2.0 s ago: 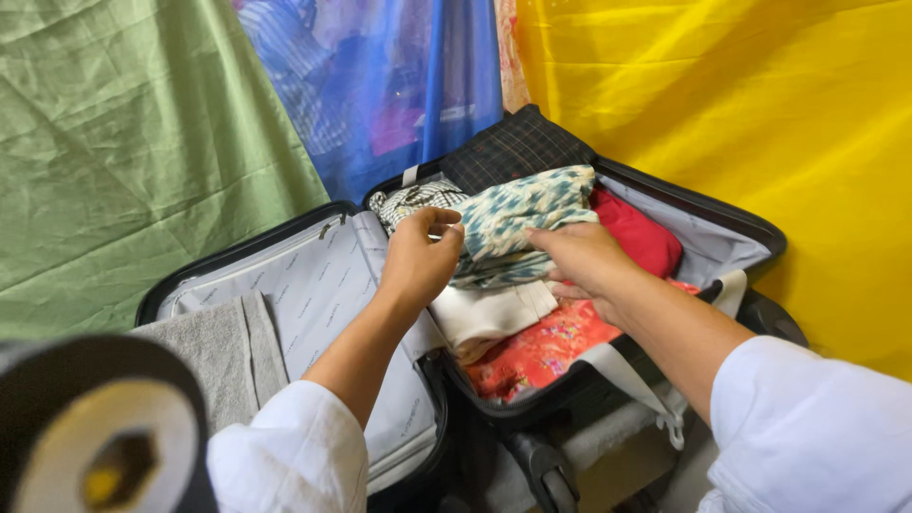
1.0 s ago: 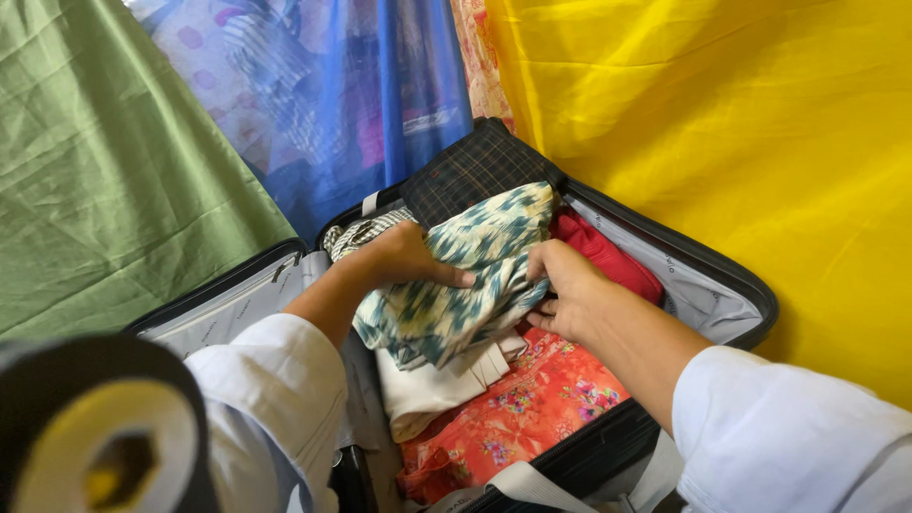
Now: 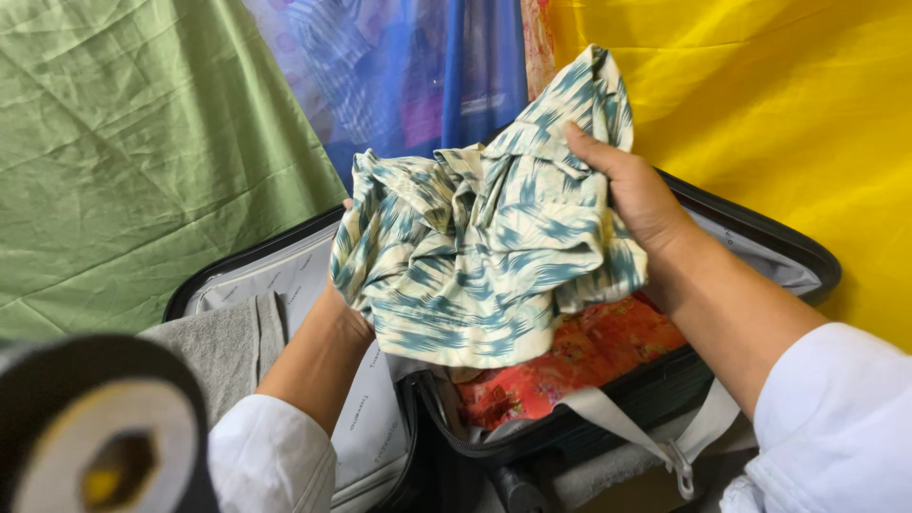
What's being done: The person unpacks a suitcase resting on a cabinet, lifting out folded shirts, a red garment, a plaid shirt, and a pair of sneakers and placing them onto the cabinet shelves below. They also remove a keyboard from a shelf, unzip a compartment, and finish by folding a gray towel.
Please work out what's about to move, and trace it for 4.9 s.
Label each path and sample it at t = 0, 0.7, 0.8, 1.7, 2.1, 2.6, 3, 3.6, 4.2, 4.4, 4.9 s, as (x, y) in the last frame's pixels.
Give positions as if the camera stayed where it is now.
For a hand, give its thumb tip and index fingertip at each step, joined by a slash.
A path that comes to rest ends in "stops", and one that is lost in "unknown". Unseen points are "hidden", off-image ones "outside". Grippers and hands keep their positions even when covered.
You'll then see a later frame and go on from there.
teal and white patterned shirt: (484, 235) (617, 365) (654, 375) hidden hidden hidden hidden outside outside outside outside
left hand: (367, 180)/(437, 188) (428, 288)/(468, 299) (425, 292)/(464, 300) outside outside outside outside outside outside outside/(242, 512) outside
right hand: (566, 130)/(531, 142) (801, 86)/(657, 108) (866, 71)/(700, 97) unknown

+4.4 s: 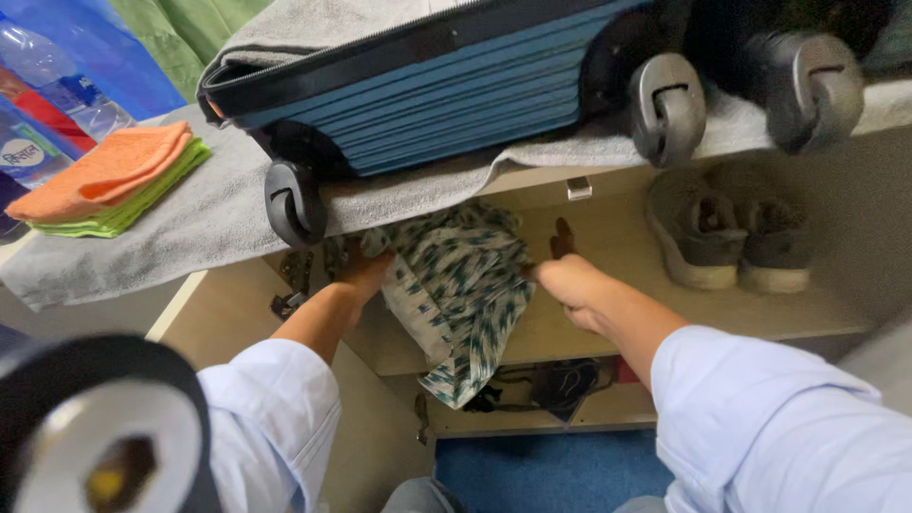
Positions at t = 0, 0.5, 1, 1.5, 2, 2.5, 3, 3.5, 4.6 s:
teal and white patterned shirt: (456, 292) (388, 278) stops
left hand: (407, 236)/(363, 215) (487, 294)/(480, 281) (708, 186)/(695, 184) outside outside outside outside outside outside
right hand: (513, 268)/(521, 267) (547, 278)/(546, 253) (745, 175)/(710, 162) outside outside outside outside outside outside

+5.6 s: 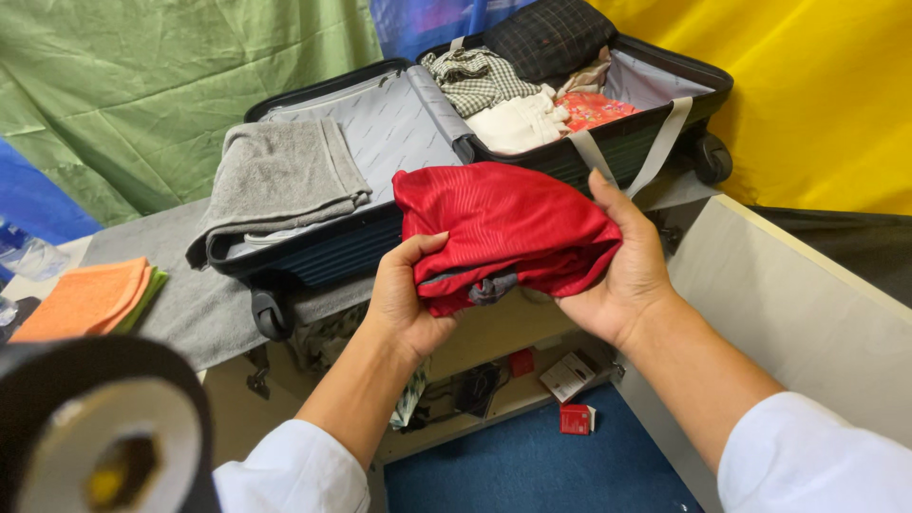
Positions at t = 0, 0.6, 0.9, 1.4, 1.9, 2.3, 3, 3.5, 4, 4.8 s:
folded red garment: (506, 232) (566, 354) (585, 428) (514, 396) (436, 351) (426, 348) (446, 357) (437, 341) (413, 312) (433, 324)
left hand: (440, 236)/(466, 227) (483, 337)/(492, 318) (488, 418)/(478, 363) (430, 407)/(446, 392) (372, 353)/(389, 349) (370, 361)/(382, 353) (392, 371)/(401, 376) (399, 357)/(409, 357) (388, 321)/(383, 319) (414, 317)/(420, 310)
right hand: (599, 170)/(528, 182) (620, 340)/(597, 303) (635, 394)/(603, 364) (566, 375)/(555, 332) (486, 333)/(476, 311) (482, 349)/(471, 329) (499, 352)/(493, 339) (485, 324)/(477, 312) (452, 305)/(451, 292) (459, 313)/(453, 306)

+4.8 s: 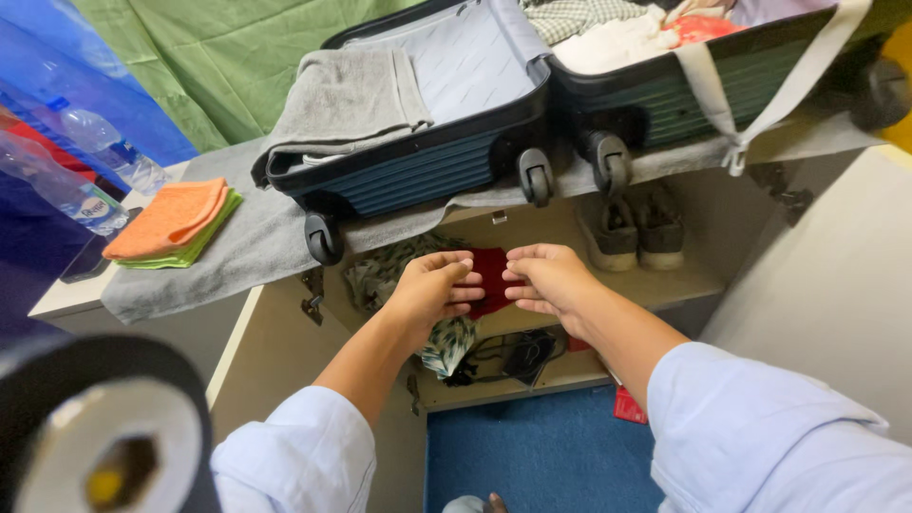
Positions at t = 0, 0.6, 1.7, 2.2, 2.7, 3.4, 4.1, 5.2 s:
left hand: (466, 262)/(474, 257) (571, 257)/(582, 246) (577, 22)/(593, 20) (585, 23)/(578, 23) (569, 31)/(560, 33) (560, 19)/(555, 21) outside outside
right hand: (515, 264)/(510, 258) (617, 241)/(603, 227) (671, 2)/outside (652, 24)/(661, 38) outside/(671, 6) outside outside outside

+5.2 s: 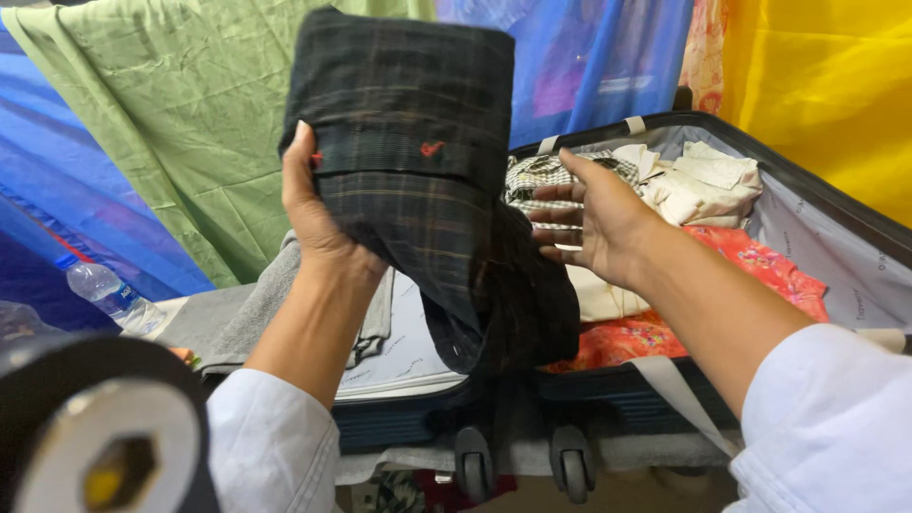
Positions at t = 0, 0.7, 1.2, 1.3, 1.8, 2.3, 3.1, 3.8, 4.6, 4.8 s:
dark plaid shirt: (420, 178) (300, 177) (352, 287) (394, 304) (558, 406) outside outside outside outside outside
left hand: (299, 123)/(357, 105) (114, 183)/(153, 121) (135, 257)/(231, 241) (185, 257)/(288, 258) (361, 369)/(417, 352) outside outside outside outside outside
right hand: (559, 150)/(534, 193) (440, 312)/(328, 297) (469, 327)/(361, 297) (462, 352)/(369, 317) outside unknown

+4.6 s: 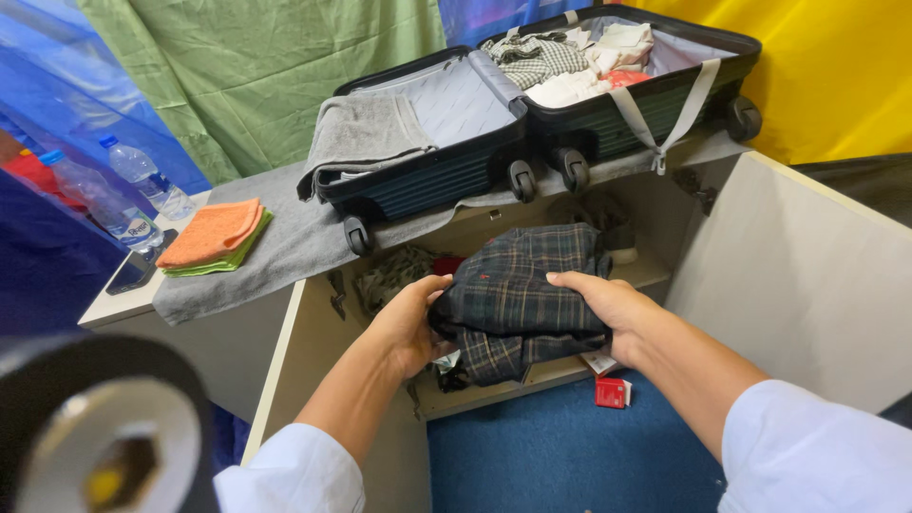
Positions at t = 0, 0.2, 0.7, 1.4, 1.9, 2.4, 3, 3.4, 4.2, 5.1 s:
teal and white patterned shirt: (390, 278) (390, 278) (390, 278) (390, 278) (408, 305) (423, 298) (433, 261) (433, 261) (433, 261) hidden
dark plaid shirt: (520, 296) (524, 296) (504, 305) (475, 229) (475, 229) (475, 229) hidden hidden hidden hidden
left hand: (448, 279)/(466, 295) (448, 267)/(452, 280) (441, 280)/(440, 297) (397, 316)/(398, 321) (406, 331)/(410, 331) (432, 333)/(432, 330) (483, 279)/(479, 276) (529, 201)/(532, 206) (570, 94)/(571, 93) (537, 80)/(537, 79)
right hand: (551, 279)/(548, 297) (554, 266)/(557, 285) (538, 269)/(542, 287) (449, 268)/(444, 270) (439, 333)/(427, 327) (472, 299)/(474, 296) (490, 266)/(489, 266) (543, 192)/(539, 195) (581, 83)/(581, 82) (585, 75)/(595, 84)

